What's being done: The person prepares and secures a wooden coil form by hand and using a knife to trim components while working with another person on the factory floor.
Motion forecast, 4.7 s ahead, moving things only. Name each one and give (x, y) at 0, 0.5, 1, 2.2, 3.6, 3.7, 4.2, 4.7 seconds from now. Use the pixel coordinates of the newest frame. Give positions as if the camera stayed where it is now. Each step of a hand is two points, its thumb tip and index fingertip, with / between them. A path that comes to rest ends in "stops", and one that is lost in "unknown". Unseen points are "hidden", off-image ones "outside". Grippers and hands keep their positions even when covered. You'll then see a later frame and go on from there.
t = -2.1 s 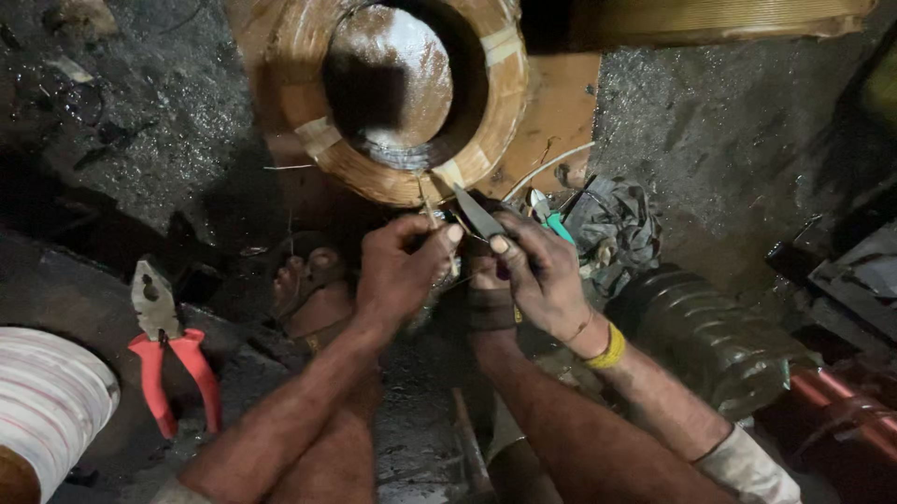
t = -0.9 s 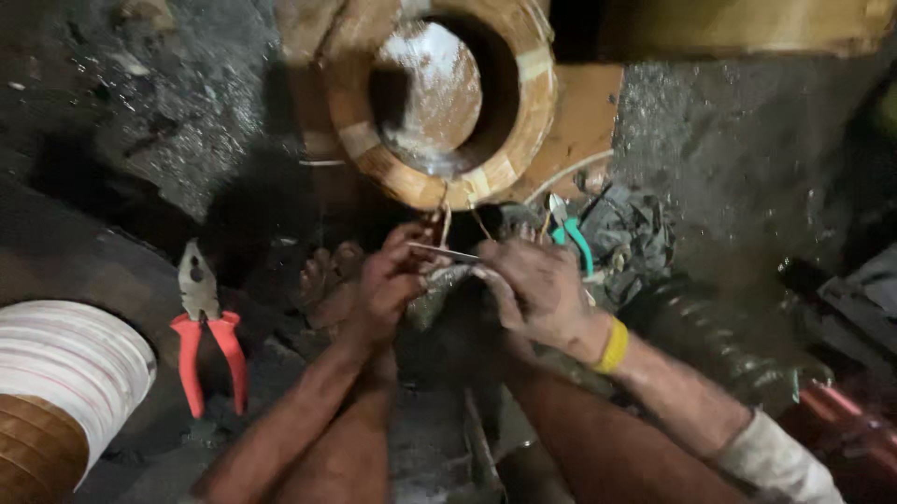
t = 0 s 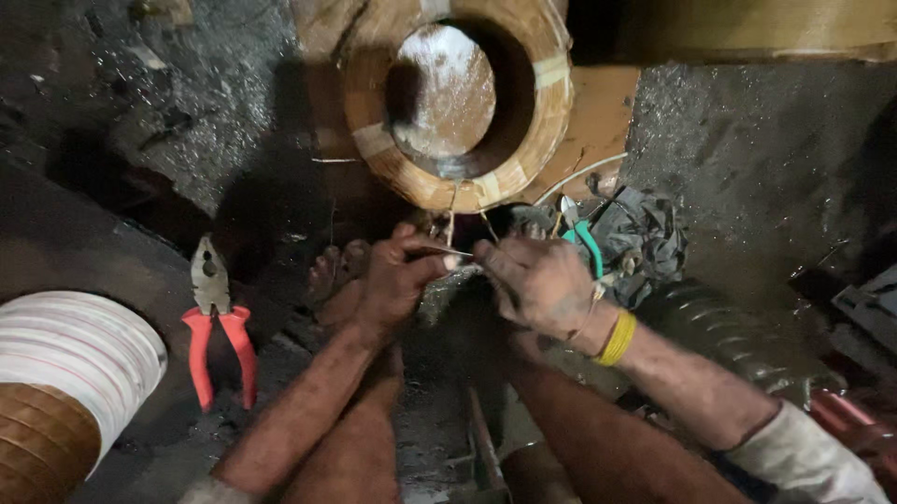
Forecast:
knife with steel blade: (460, 253) (464, 252) (462, 238) (501, 184) (467, 211) (462, 209) (457, 204) (454, 213)
left hand: (449, 263)/(450, 256) (442, 267)/(444, 263) (436, 275)/(437, 272) (462, 238)/(467, 230) (439, 243)/(446, 249) (433, 249)/(441, 251) (434, 252)/(438, 257) (417, 253)/(423, 259)
right hand: (491, 264)/(472, 239) (489, 275)/(473, 237) (481, 259)/(471, 237) (490, 204)/(504, 161) (467, 227)/(436, 161) (469, 226)/(431, 154) (459, 223)/(422, 149) (458, 232)/(417, 156)

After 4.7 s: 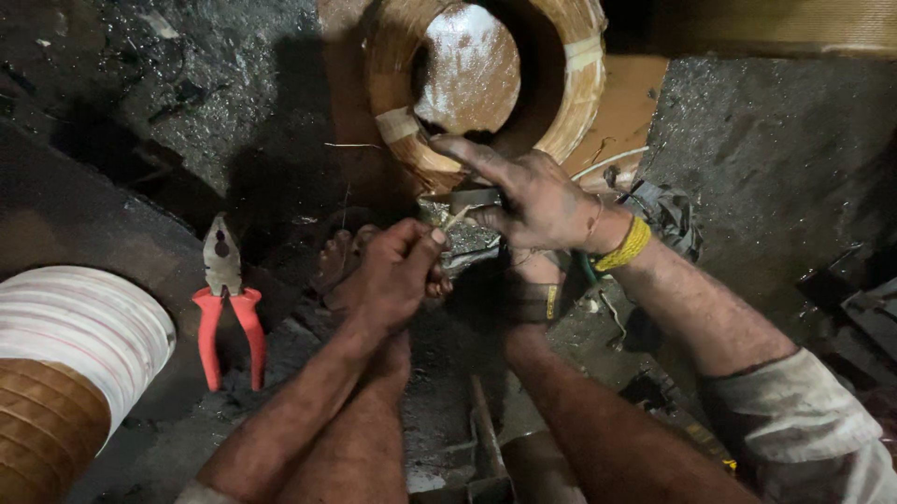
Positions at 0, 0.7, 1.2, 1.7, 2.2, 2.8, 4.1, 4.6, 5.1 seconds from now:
knife with steel blade: (482, 196) (480, 196) (479, 186) (481, 196) (487, 202) (465, 223) (472, 218) (473, 213) (562, 166)
left hand: (438, 236)/(443, 242) (462, 232)/(465, 245) (436, 238)/(442, 256) (443, 238)/(452, 247) (451, 236)/(457, 242) (448, 240)/(450, 234) (441, 248)/(448, 249) (436, 244)/(435, 245) (444, 257)/(433, 277)
right hand: (483, 216)/(450, 134) (479, 216)/(441, 139) (477, 216)/(454, 126) (474, 219)/(441, 146) (481, 214)/(450, 168) (490, 225)/(456, 208) (469, 239)/(462, 218) (466, 231)/(457, 206) (513, 194)/(514, 145)

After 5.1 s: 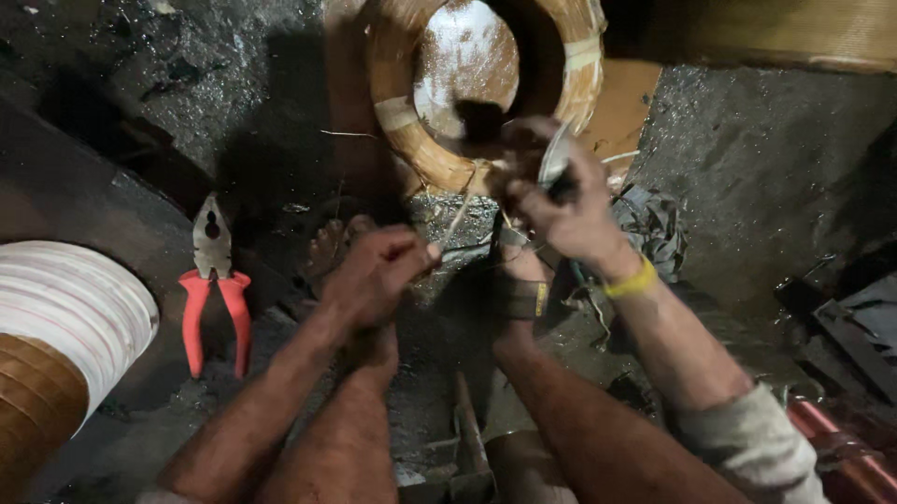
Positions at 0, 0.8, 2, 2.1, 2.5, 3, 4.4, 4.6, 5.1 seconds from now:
knife with steel blade: (552, 162) (528, 172) (488, 170) (489, 168) (492, 171) (489, 170) (490, 174) (492, 173) (518, 174)
left hand: (434, 250)/(421, 270) (469, 214)/(472, 219) (472, 199)/(472, 209) (470, 202)/(469, 217) (476, 222)/(473, 224) (476, 221)/(470, 232) (427, 316)/(416, 306) (450, 233)/(451, 227) (454, 253)/(459, 253)
right hand: (504, 189)/(506, 140) (502, 180)/(517, 146) (489, 185)/(473, 162) (488, 186)/(478, 164) (495, 188)/(475, 156) (505, 185)/(480, 156) (499, 186)/(477, 159) (496, 188)/(471, 152) (497, 189)/(498, 154)

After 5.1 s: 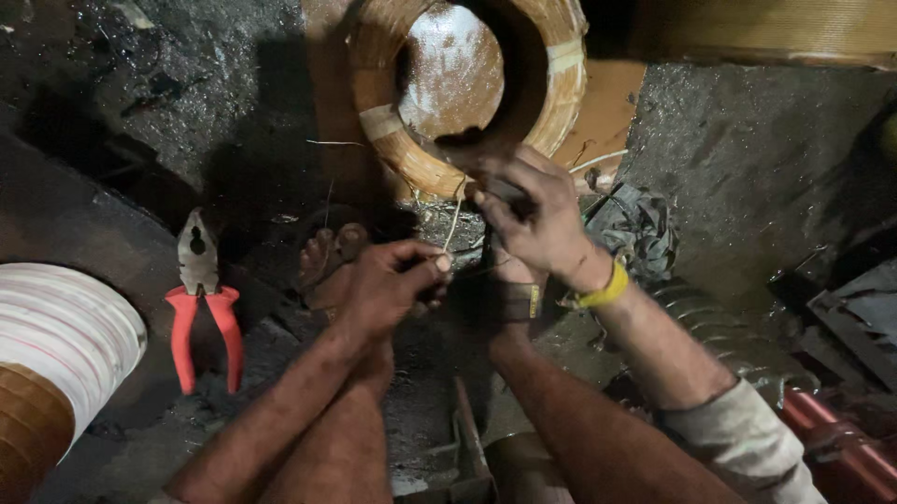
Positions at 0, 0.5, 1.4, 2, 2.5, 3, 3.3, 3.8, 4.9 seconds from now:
knife with steel blade: (502, 185) (515, 210) (515, 190) (481, 249) (473, 237) (481, 237) (474, 312) (568, 252) (546, 252)
taped orange-brown wire coil: (467, 78) (467, 78) (467, 78) (467, 78) (467, 78) (467, 78) (467, 78) (467, 78) (491, 75)
left hand: (443, 264)/(447, 263) (450, 262)/(456, 268) (447, 235)/(456, 240) (446, 238)/(456, 237) (449, 252)/(460, 223) (439, 252)/(457, 228) (433, 316)/(455, 300) (448, 259)/(449, 257) (436, 211)/(478, 170)
right hand: (482, 200)/(480, 166) (465, 223)/(483, 207) (467, 200)/(487, 169) (495, 271)/(496, 256) (503, 279)/(494, 228) (508, 284)/(496, 240) (507, 328)/(488, 293) (543, 256)/(544, 245) (517, 270)/(512, 257)

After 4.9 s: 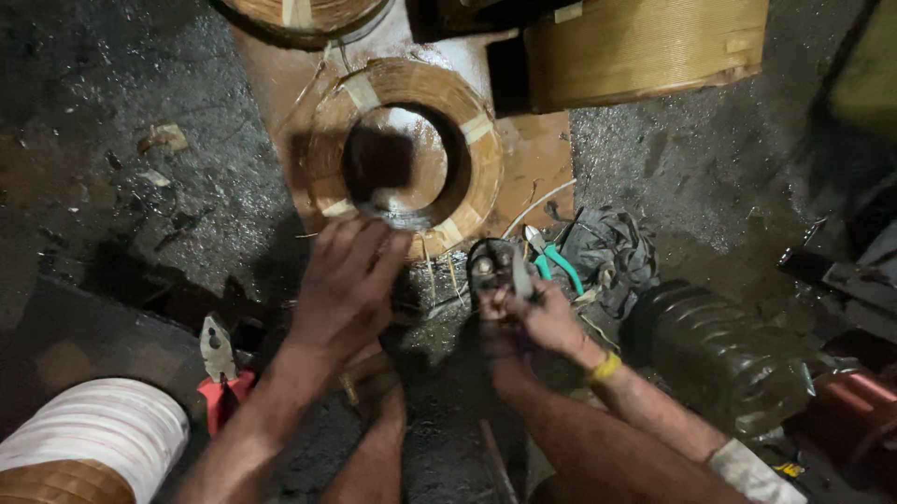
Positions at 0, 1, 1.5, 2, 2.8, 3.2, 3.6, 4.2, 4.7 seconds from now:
knife with steel blade: (521, 280) (504, 246) (512, 246) (649, 125) (571, 233) (506, 284) (511, 277) (516, 270) (492, 285)
taped orange-brown wire coil: (402, 160) (293, 48) outside outside outside outside outside outside hidden
taped yellowish-tan wire coil: (645, 45) (645, 45) (645, 45) (646, 6) (487, 208) (440, 213) (404, 167) stops
left hand: (385, 273)/(404, 234) (368, 212)/(319, 117) outside (356, 233)/(300, 179) (478, 285)/(458, 221) (453, 290)/(429, 236) (419, 290)/(398, 267) (466, 308)/(472, 323) (466, 443)/(454, 441)
right hand: (499, 302)/(493, 291) (490, 259)/(493, 247) (499, 262)/(502, 254) (766, 17)/(718, 45) (528, 260)/(526, 219) (461, 314)/(473, 219) (460, 255)/(418, 222) (483, 277)/(481, 274) (457, 296)/(462, 303)

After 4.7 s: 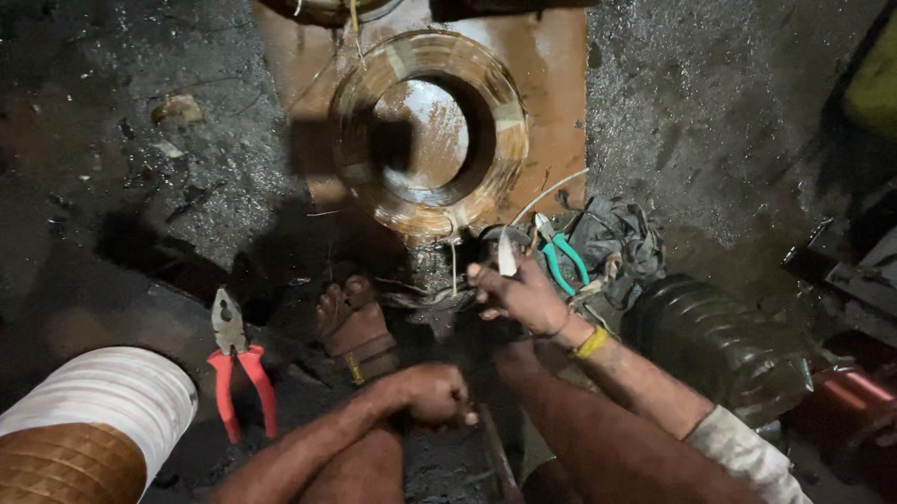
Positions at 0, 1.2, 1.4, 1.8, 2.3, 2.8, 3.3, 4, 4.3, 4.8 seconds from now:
knife with steel blade: (507, 262) (507, 278) (526, 270) (489, 195) (533, 184) (542, 279) (518, 270) (515, 274) stops
taped yellowish-tan wire coil: (429, 133) (429, 133) (429, 133) (429, 133) (433, 108) (422, 116) stops
left hand: (473, 416)/(459, 414) (409, 274)/(400, 274) (441, 280)/(440, 276) (436, 287)/(441, 287) (464, 265)/(471, 263) (484, 266)/(490, 276) (465, 257)/(482, 245) (474, 257)/(486, 246) (476, 266)/(490, 253) (479, 268)/(486, 258)
right hand: (472, 271)/(476, 279) (486, 299)/(496, 287) (506, 290)/(514, 263) (464, 209)/(486, 152) (513, 219)/(532, 167) (549, 311)/(541, 317) (529, 301)/(527, 253) (526, 305)/(523, 255) (528, 308)/(518, 260) (538, 312)/(524, 261)

